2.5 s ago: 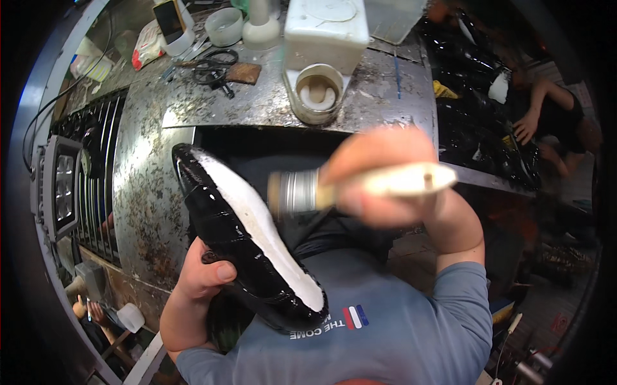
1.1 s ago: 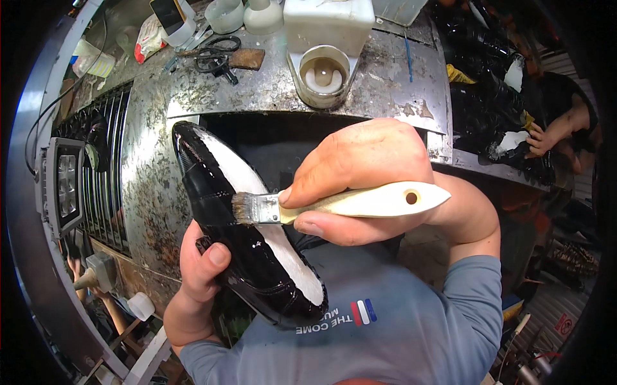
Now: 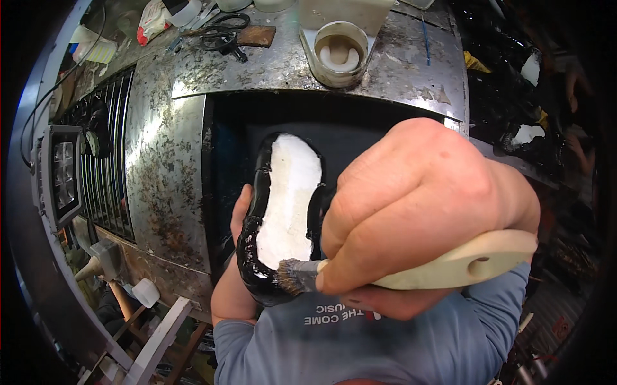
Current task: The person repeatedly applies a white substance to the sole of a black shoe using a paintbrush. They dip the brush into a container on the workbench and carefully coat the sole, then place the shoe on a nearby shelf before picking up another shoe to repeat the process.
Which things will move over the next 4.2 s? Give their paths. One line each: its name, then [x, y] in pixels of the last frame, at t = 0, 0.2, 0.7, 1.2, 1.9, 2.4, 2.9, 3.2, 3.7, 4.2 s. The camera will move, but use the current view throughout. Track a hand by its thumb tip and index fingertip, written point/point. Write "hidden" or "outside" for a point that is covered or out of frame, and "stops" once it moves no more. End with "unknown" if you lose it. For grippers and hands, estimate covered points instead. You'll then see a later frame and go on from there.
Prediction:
paintbrush with pale wooden handle: [405, 269] [394, 265] [343, 220] [369, 178] [377, 123] [370, 130] [387, 135] [495, 131] [516, 140] [583, 198]
black shoe with white sole: [282, 217] [281, 216] [257, 256] [269, 234] [116, 157] [116, 122] hidden hidden hidden hidden
black shoe with white sole: [525, 139] [525, 139] [525, 139] [525, 139] [525, 139] [525, 139] [525, 139] [525, 139] [534, 138] [563, 160]
left hand: [255, 179]/[302, 165] [264, 175]/[318, 163] [282, 183]/[350, 183] [258, 186]/[333, 186] [111, 160]/[104, 156] [115, 120]/[97, 125] [132, 152]/[124, 142] [253, 176]/[248, 161] [285, 182]/[282, 166] [322, 185]/[323, 164]
right hand: [343, 276]/[336, 273] [354, 291]/[347, 284] [328, 264]/[321, 257] [340, 215]/[328, 199] [387, 124]/[364, 114] [371, 135]/[361, 126] [375, 145]/[370, 123] [479, 123]/[488, 112] [513, 147]/[514, 135] [575, 170]/[588, 172]

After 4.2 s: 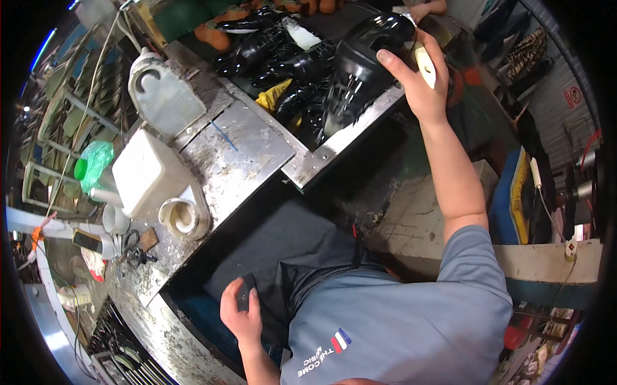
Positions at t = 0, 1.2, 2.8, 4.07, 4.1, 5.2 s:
paintbrush with pale wooden handle: [420, 53] [184, 208] [228, 299] [206, 337] [203, 338] [221, 315]
black shoe with white sole: [364, 69] [230, 335] [197, 342] [208, 341] [206, 342] [196, 343]
left hand: [254, 293]/[240, 282] [250, 353]/[227, 323] [211, 358]/[200, 348] [243, 346]/[211, 326] [247, 346]/[218, 327] [214, 366]/[218, 329]
right hand: [380, 56]/[397, 31] [178, 214]/[178, 207] [223, 318]/[214, 313] [214, 349]/[190, 343] [210, 348]/[187, 343] [219, 324]/[205, 325]

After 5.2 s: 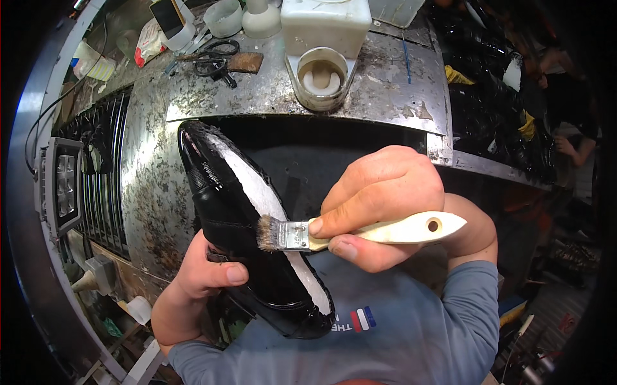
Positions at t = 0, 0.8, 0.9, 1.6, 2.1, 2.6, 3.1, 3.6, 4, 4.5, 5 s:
paintbrush with pale wooden handle: [362, 232] [352, 79] [364, 73] [344, 211] [376, 263] [394, 283] [386, 271] [347, 246] [339, 222] [369, 168] [371, 156]
black shoe with white sole: [253, 231] [247, 234] [245, 235] [253, 235] [239, 229] [256, 230] [280, 232] [248, 269] [258, 264] [221, 225] [109, 166]
left hand: [242, 273]/[265, 222] [218, 251]/[237, 212] [212, 250]/[233, 210] [221, 245]/[247, 204] [209, 235]/[230, 201] [201, 212]/[241, 189] [258, 196]/[314, 187] [275, 193]/[334, 195] [276, 193]/[336, 200] [174, 231]/[215, 199] [105, 164]/[97, 167]
right hand: [335, 237]/[319, 226] [343, 79]/[345, 70] [346, 72]/[348, 61] [307, 224]/[306, 208] [339, 278]/[334, 266] [354, 289]/[347, 280] [357, 292]/[362, 275] [319, 268]/[316, 267] [326, 249]/[320, 245] [377, 189]/[350, 165] [374, 168]/[360, 152]

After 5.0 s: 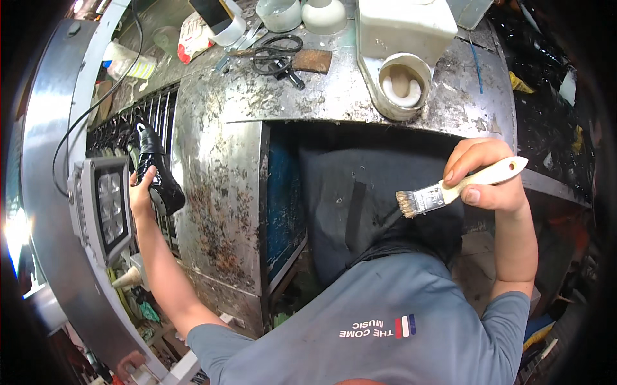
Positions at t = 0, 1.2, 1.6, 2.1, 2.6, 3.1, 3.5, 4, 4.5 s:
paintbrush with pale wooden handle: [461, 187] [558, 100] [553, 100] hidden [482, 182] [462, 96] [456, 87] [447, 104] [455, 217]
black shoe with white sole: hidden [549, 88] [543, 82] [591, 171] [416, 262] [327, 247] [312, 252] [319, 286] [343, 282]
left hand: [152, 167]/[143, 170] [172, 197]/[155, 195] [205, 224]/[184, 214] [343, 201]/[331, 168] [378, 307]/[418, 245] [326, 284]/[331, 230] [325, 297]/[315, 237] [313, 249]/[292, 226] [320, 304]/[351, 304]
right hand: [464, 201]/[449, 181] [543, 89]/[561, 90] [545, 94]/[556, 90] unknown

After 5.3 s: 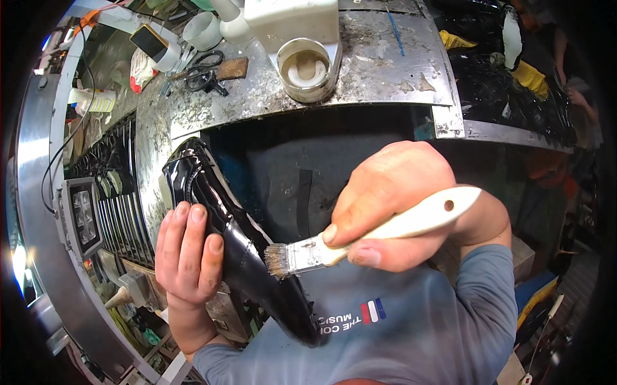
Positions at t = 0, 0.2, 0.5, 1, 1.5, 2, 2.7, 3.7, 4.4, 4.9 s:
paintbrush with pale wooden handle: [371, 236] [375, 257] [378, 273] [368, 284] [339, 256] [329, 227] [332, 236] [341, 67] [328, 222] [358, 259]
black shoe with white sole: [241, 243] [239, 241] [234, 238] [241, 239] [243, 230] [241, 231] [246, 236] [240, 239] [245, 243] [237, 236]
left hand: [212, 241]/[214, 230] [207, 230]/[196, 212] [206, 214]/[183, 192] [237, 225]/[201, 189] [293, 283]/[273, 231] [270, 296]/[273, 235] [226, 270]/[254, 220] [214, 264]/[237, 219] [223, 271]/[245, 223] [207, 249]/[230, 210]
right hand: [347, 256]/[335, 239] [350, 276]/[338, 258] [360, 290]/[344, 273] [351, 304]/[335, 288] [308, 274]/[269, 258] [302, 237]/[271, 226] [308, 251]/[296, 240] [322, 75]/[317, 58] [293, 238]/[282, 225] [323, 276]/[317, 266]

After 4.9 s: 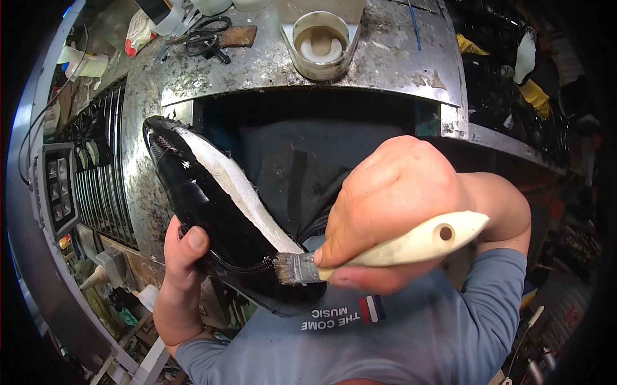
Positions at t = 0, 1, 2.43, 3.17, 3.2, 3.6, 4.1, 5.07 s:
paintbrush with pale wooden handle: [379, 253] [379, 254] [365, 132] [368, 104] [376, 106] [538, 71] [534, 43] [454, 109]
black shoe with white sole: [229, 218] [267, 234] [140, 195] [100, 133] [107, 122] hidden hidden hidden
black shoe with white sole: [524, 57] [524, 57] [524, 57] [524, 57] [524, 57] [524, 57] [518, 54] [331, 181]
left hand: [196, 231]/[222, 187] [249, 178]/[300, 152] [138, 206]/[137, 190] [114, 128]/[100, 138] [116, 127]/[101, 139] [101, 160]/[92, 163] [145, 218]/[136, 214] [310, 252]/[338, 164]
right hand: [337, 271]/[332, 260] [348, 285]/[336, 282] [377, 146]/[350, 128] [365, 116]/[355, 102] [362, 115]/[354, 101] [530, 56]/[528, 47] [520, 39]/[535, 39] [402, 203]/[416, 101]

